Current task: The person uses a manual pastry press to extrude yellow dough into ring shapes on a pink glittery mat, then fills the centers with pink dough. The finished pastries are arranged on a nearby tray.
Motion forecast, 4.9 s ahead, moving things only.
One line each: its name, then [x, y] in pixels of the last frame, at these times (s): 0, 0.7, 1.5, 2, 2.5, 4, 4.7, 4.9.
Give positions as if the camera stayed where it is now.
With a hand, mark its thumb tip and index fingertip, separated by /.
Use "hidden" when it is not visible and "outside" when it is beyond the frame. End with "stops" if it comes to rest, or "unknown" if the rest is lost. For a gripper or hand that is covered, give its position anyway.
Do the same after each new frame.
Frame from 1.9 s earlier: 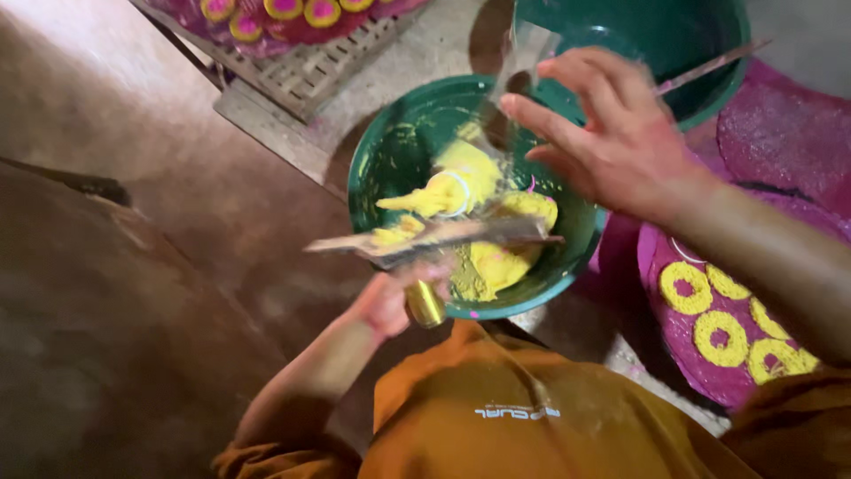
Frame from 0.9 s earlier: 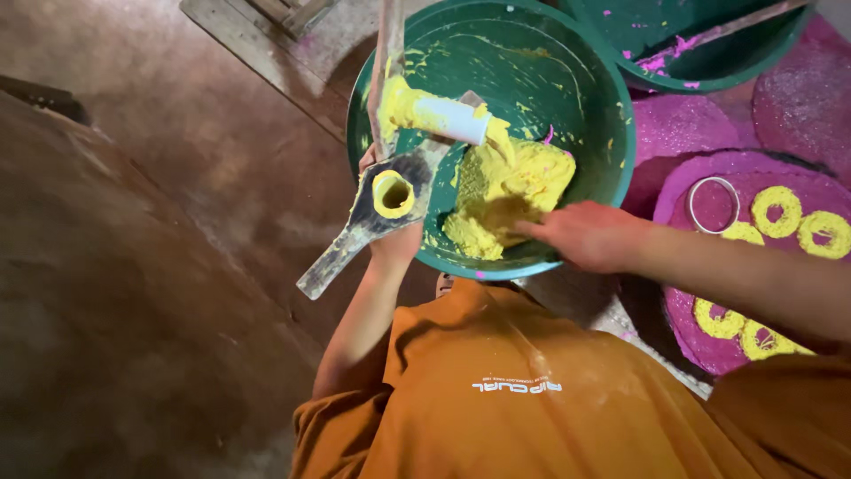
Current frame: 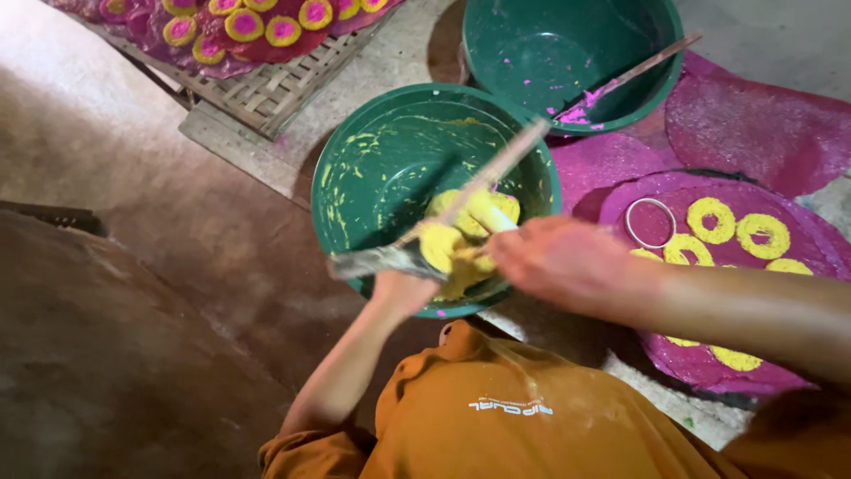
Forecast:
wooden pastry press with brass barrel, yellow dough: [428, 249] [410, 232] [386, 172] [378, 161] [385, 195] [758, 408] [792, 363] [721, 331]
wooden spatula with yellow dough: [476, 250] [459, 219] [444, 240] [481, 205] [505, 160] [471, 267] stops
round pink mesh mat with yellow dough rings: [725, 279] [725, 279] [725, 279] [725, 279] [725, 279] [725, 279] [734, 322] [785, 306]
left hand: [448, 253]/[443, 220] [420, 233]/[416, 190] [395, 173]/[386, 138] [390, 186]/[386, 151] [376, 229]/[395, 187] [708, 410]/[718, 365] [609, 310]/[587, 283] [636, 252]/[634, 230]
right hand: [525, 263]/[506, 246] [529, 241]/[507, 218] [487, 255]/[472, 224] [523, 232]/[507, 206] [545, 197]/[531, 166] outside/[767, 470] [823, 453]/[773, 404] [810, 399]/[726, 400]

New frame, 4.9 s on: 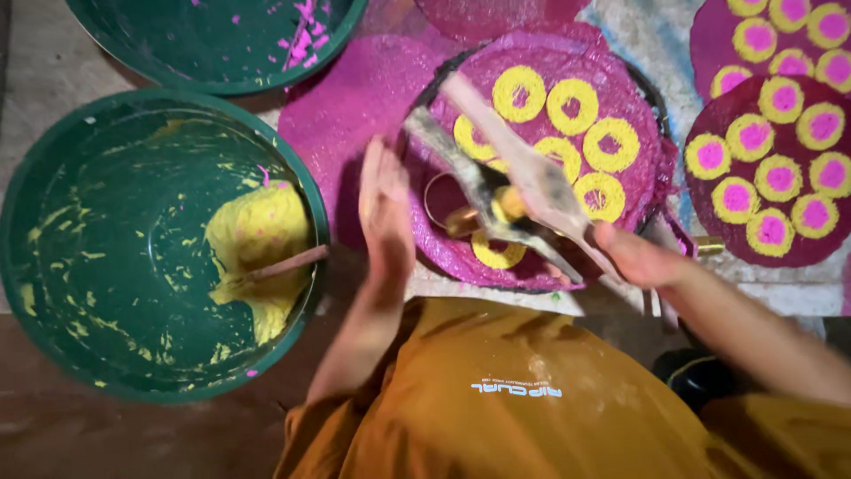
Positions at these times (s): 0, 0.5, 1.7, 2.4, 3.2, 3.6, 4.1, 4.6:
wooden pastry press with brass barrel, yellow dough: [516, 197] [481, 174] [473, 173] [490, 150] outside outside outside outside
thin white ring mold: [451, 201] [451, 201] [451, 201] [451, 201] [382, 198] [368, 244] [362, 240] [344, 243]
left hand: [385, 179]/[383, 147] [335, 110]/[366, 115] [353, 118]/[374, 127] [429, 182]/[413, 148] [408, 225]/[341, 180] [388, 255]/[333, 223] [411, 246]/[376, 217] [491, 227]/[482, 196]
right hand: [598, 228]/[549, 255] [531, 175]/[540, 229] [512, 180]/[527, 204] [539, 177]/[521, 182] [544, 52]/[559, 49] outside [699, 188]/[750, 160] [665, 296]/[694, 282]

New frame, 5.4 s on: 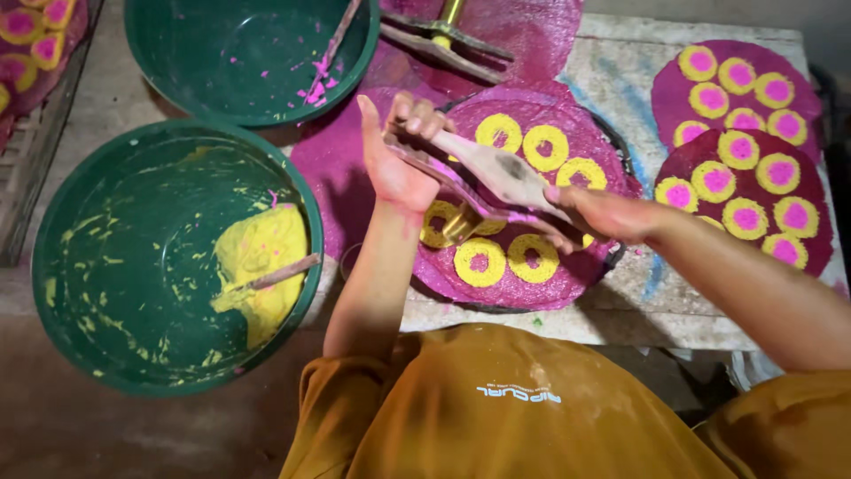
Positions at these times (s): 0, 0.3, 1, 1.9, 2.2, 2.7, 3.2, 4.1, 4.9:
wooden pastry press with brass barrel, pink dough: [492, 186] [452, 185] [462, 190] [489, 143] [479, 137] [468, 117] outside [129, 127] [112, 36]
wooden spatula with pink dough: [336, 43] [336, 43] [336, 43] [336, 43] [336, 43] [336, 43] [336, 43] [336, 43] [361, 86]
green basin with pink dough: [250, 37] [250, 37] [250, 37] [250, 37] [250, 37] [250, 37] [250, 37] [250, 37] outside
left hand: [359, 102]/[401, 124] [336, 128]/[365, 147] [348, 129]/[376, 149] [399, 80]/[418, 100] [391, 75]/[409, 96] [313, 75]/[372, 89] [412, 475]/[425, 439] [164, 160]/[188, 159] [157, 42]/[147, 29]
right hand: [547, 191]/[541, 236] [497, 189]/[514, 224] [510, 197]/[520, 236] [536, 164]/[534, 183] [516, 150]/[520, 165] [516, 150]/[509, 154] [481, 449]/[446, 366] outside [349, 73]/[348, 78]

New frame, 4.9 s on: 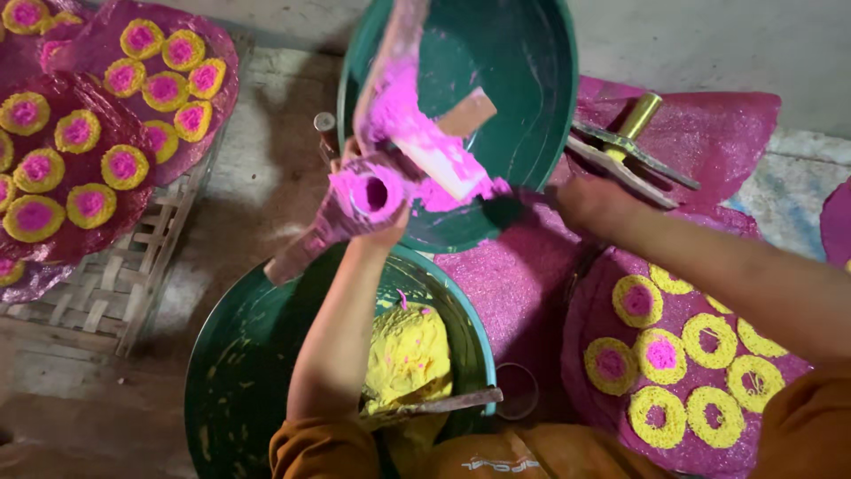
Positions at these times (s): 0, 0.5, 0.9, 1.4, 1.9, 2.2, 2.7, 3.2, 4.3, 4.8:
wooden pastry press with brass barrel, pink dough: [375, 180] [366, 182] [378, 173] [360, 159] [356, 157] [356, 157] [442, 283] [329, 310] [390, 362] [337, 394]
wooden spatula with pink dough: [529, 196] [498, 207] [482, 214] [506, 183] [508, 169] [524, 179] [559, 261] [515, 304] [479, 320] [472, 376]
green basin with pink dough: [459, 113] [440, 104] [452, 93] [454, 97] [452, 107] [449, 133] stops
left hand: [401, 178]/[390, 162] [403, 173]/[382, 154] [410, 179]/[404, 170] [389, 173]/[383, 163] [387, 170]/[385, 166] [386, 169]/[366, 151] [459, 311]/[429, 230] [383, 330]/[358, 301] [410, 356]/[351, 308] [384, 394]/[367, 349]
right hand: [561, 208]/[549, 207] [522, 225]/[517, 214] [497, 223]/[499, 223] [513, 207]/[517, 206] [534, 189]/[534, 189] [551, 198]/[547, 190] [597, 293]/[576, 285] [557, 377]/[525, 346] [507, 381]/[483, 350] [546, 448]/[518, 427]

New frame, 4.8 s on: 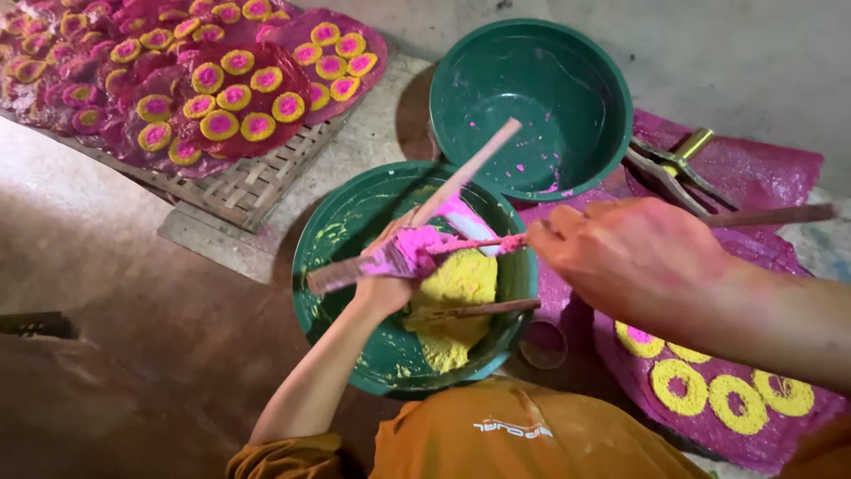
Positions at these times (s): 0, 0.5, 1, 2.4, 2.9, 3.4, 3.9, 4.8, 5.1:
wooden pastry press with brass barrel, pink dough: [412, 246] [409, 248] [391, 210] [401, 131] [599, 242] [656, 390] outside [780, 409] [744, 371]
wooden spatula with pink dough: [519, 242] [509, 247] [515, 223] [559, 176] [601, 200] stops
left hand: [445, 257]/[442, 219] [436, 260]/[428, 209] [431, 218]/[428, 198] [425, 159]/[417, 139] [559, 292]/[585, 273] [663, 419]/[682, 387] [699, 393]/[695, 336] [675, 298]/[743, 279] [644, 285]/[662, 276]
right hand: [568, 258]/[550, 244] [546, 261]/[536, 246] [560, 257]/[532, 222] [581, 188]/[568, 180] [720, 186]/[679, 123] [691, 434]/[728, 407] outside/[850, 465] outside/[758, 442] [798, 397]/[754, 432]

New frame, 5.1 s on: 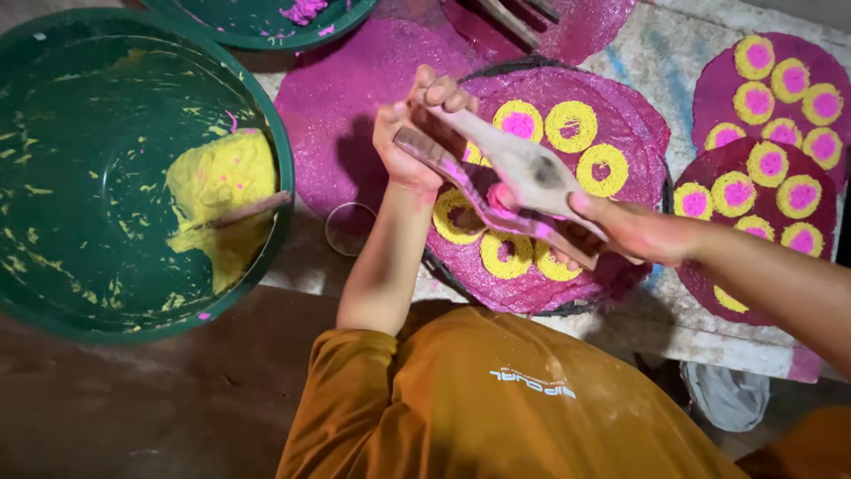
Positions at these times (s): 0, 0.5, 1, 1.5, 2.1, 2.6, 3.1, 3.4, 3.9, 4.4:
wooden pastry press with brass barrel, pink dough: [525, 186] [503, 180] [567, 228] [567, 230] [635, 230] [643, 202] [611, 166] [626, 169] [696, 197] [710, 195]
left hand: [401, 107]/[422, 89] [382, 101]/[404, 98] [464, 147]/[481, 140] [471, 145]/[495, 146] [551, 130]/[568, 140] [563, 87]/[586, 92] [519, 61]/[541, 77] [536, 43]/[578, 62] [617, 89]/[634, 111] [629, 79]/[665, 101]
right hand: [579, 200]/[551, 241] [549, 202]/[549, 236] [626, 247]/[591, 281] [610, 256]/[597, 283] [681, 259]/[660, 288] [694, 221]/[648, 253] [654, 185]/[641, 226] [671, 188]/[637, 218] [743, 225]/[722, 253] [762, 221]/[733, 259]

